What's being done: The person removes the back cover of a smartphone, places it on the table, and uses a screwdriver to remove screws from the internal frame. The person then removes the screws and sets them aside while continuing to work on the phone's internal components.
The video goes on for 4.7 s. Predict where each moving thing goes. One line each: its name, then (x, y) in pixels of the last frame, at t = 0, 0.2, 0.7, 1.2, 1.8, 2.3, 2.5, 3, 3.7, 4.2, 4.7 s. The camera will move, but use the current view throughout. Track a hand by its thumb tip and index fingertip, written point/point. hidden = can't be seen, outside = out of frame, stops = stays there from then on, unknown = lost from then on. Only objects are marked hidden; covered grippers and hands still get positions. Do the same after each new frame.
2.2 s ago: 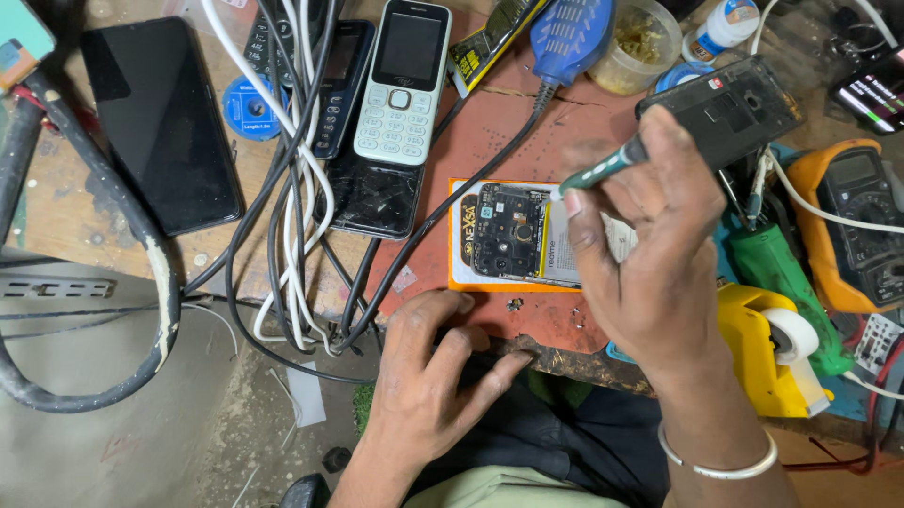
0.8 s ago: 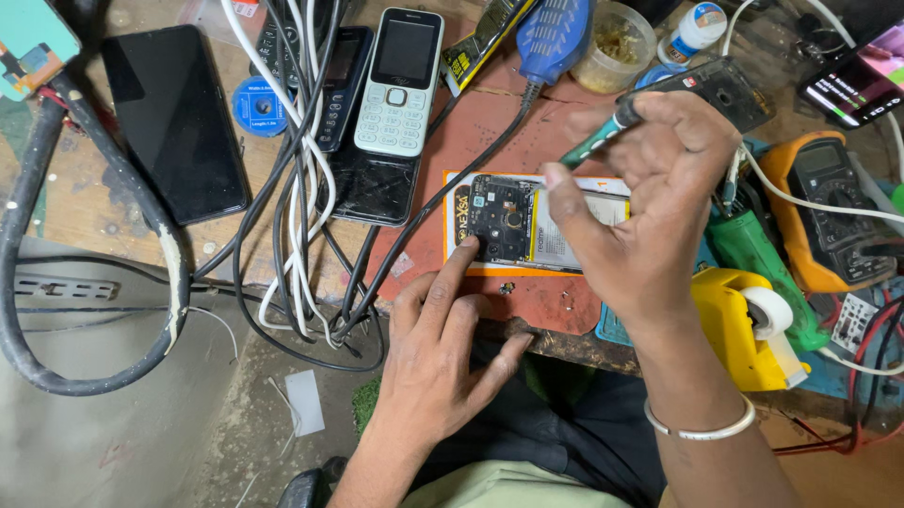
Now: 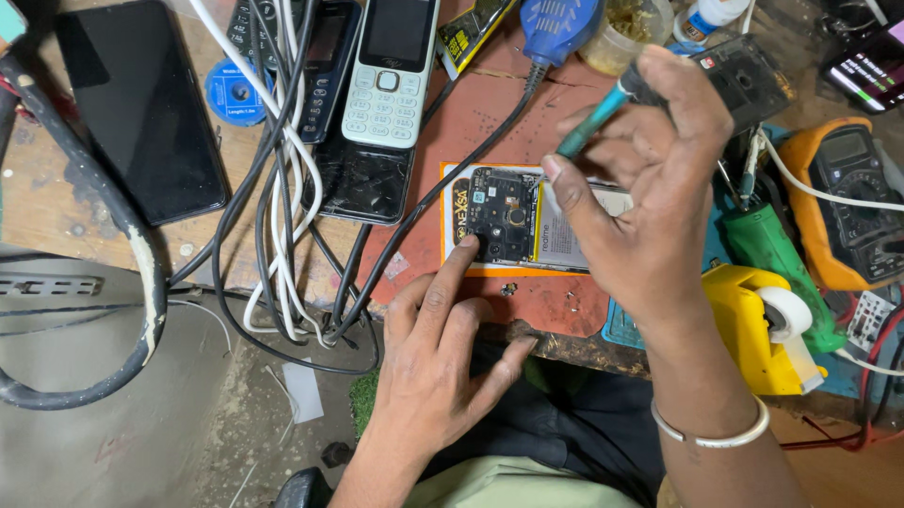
green precision screwdriver: (593, 123) (641, 123) (650, 144) (601, 165) (584, 170) (583, 172) (603, 170) (582, 180) (587, 181) (572, 182) (572, 177)
left hand: (523, 349)/(494, 310) (523, 352)/(495, 310) (525, 362)/(497, 324) (529, 366)/(500, 328) (529, 364)/(498, 324) (532, 356)/(502, 306) (533, 356)/(503, 306) (531, 356)/(491, 300) (532, 345)/(496, 293) stops
right hand: (569, 167)/(664, 88) (606, 161)/(731, 93) (615, 191)/(738, 117) (567, 215)/(666, 106) (556, 222)/(645, 105) (554, 222)/(642, 112) (567, 214)/(672, 106) (554, 223)/(639, 129) (563, 210)/(660, 136) (544, 207)/(633, 140) (548, 202)/(641, 138)

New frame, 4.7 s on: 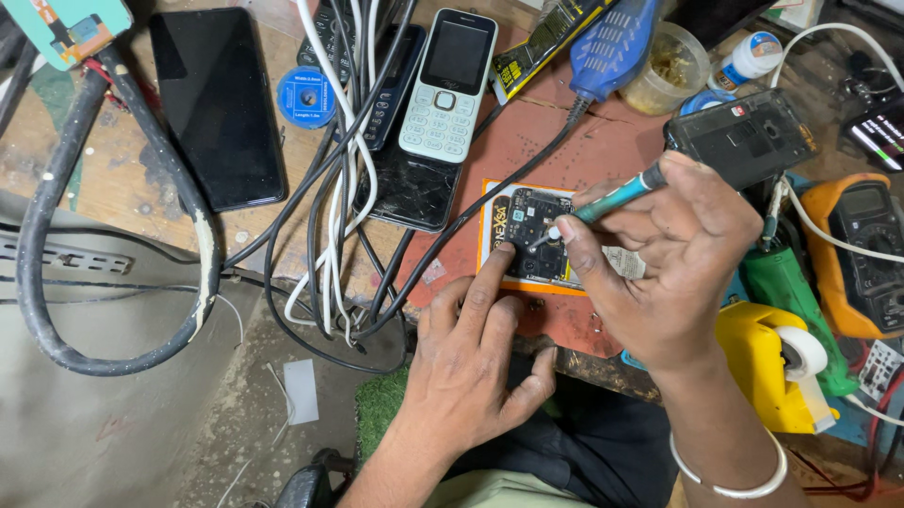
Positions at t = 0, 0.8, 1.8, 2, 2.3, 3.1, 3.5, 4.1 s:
green precision screwdriver: (605, 205) (589, 205) (581, 206) (591, 200) (578, 199) (612, 189) (663, 262) (678, 269)
left hand: (545, 359)/(518, 304) (545, 360)/(517, 304) (544, 356)/(514, 303) (544, 355)/(516, 305) (544, 354)/(515, 305) (541, 352)/(515, 308) (529, 334)/(509, 320) (544, 318)/(537, 291)
right hand: (577, 226)/(675, 174) (563, 236)/(655, 175) (546, 237)/(645, 181) (562, 220)/(654, 163) (551, 231)/(629, 157) (583, 226)/(692, 143) (630, 286)/(751, 226) (638, 288)/(765, 245)

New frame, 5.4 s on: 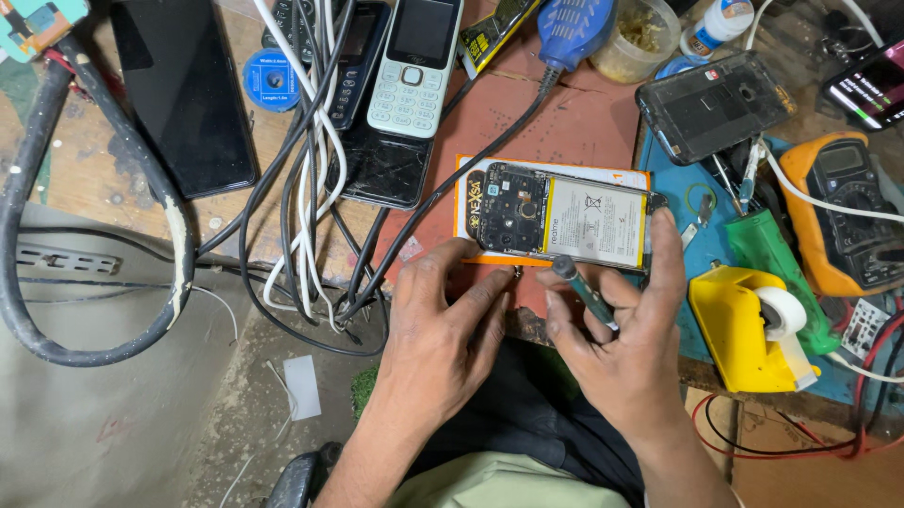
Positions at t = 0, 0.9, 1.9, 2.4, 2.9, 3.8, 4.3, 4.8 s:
green precision screwdriver: (585, 294) (596, 303) (589, 355) (605, 352) (701, 311) (663, 354) (589, 347) (861, 268)
small clump of screws: (517, 271) (550, 286) (528, 311) (528, 307) (524, 295) (573, 300) hidden hidden
left hand: (503, 306)/(505, 267) (515, 308)/(503, 273) (524, 328)/(518, 300) (517, 321)/(519, 298) (516, 315)/(517, 286) (561, 324)/(555, 287) (519, 320)/(512, 287) (531, 325)/(523, 289)
right hand: (556, 308)/(663, 225) (567, 299)/(669, 212) (555, 317)/(675, 269) (554, 321)/(692, 251) (646, 285)/(703, 249) (626, 331)/(651, 305) (572, 318)/(597, 291) (806, 284)/(834, 259)

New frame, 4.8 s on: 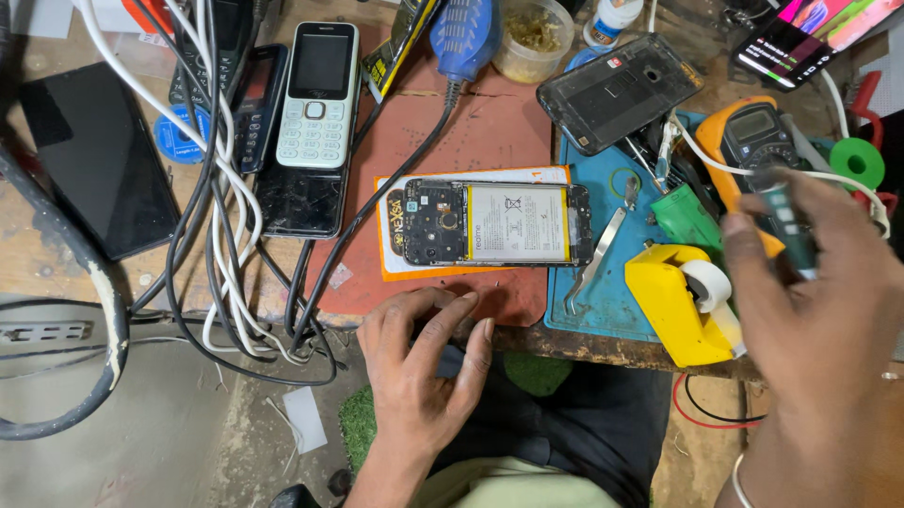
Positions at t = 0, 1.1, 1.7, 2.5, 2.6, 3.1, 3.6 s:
green precision screwdriver: (788, 226) hidden (873, 300) stops
strip of clear tape: hidden hidden (696, 317) (709, 307) (715, 316) (703, 362) hidden
left hand: (486, 328)/(471, 295) (688, 369)/(700, 267) (668, 368)/(683, 258) (668, 365)/(674, 250) (668, 362)/(666, 246) (705, 364)/(652, 244) (718, 342)/(656, 237)
right hand: (745, 248)/(767, 221) (871, 301)/(881, 293) (734, 320)/(712, 311) (738, 317)/(722, 315) (753, 328)/(734, 325) (733, 369)/(712, 365) (692, 387)/(682, 384)

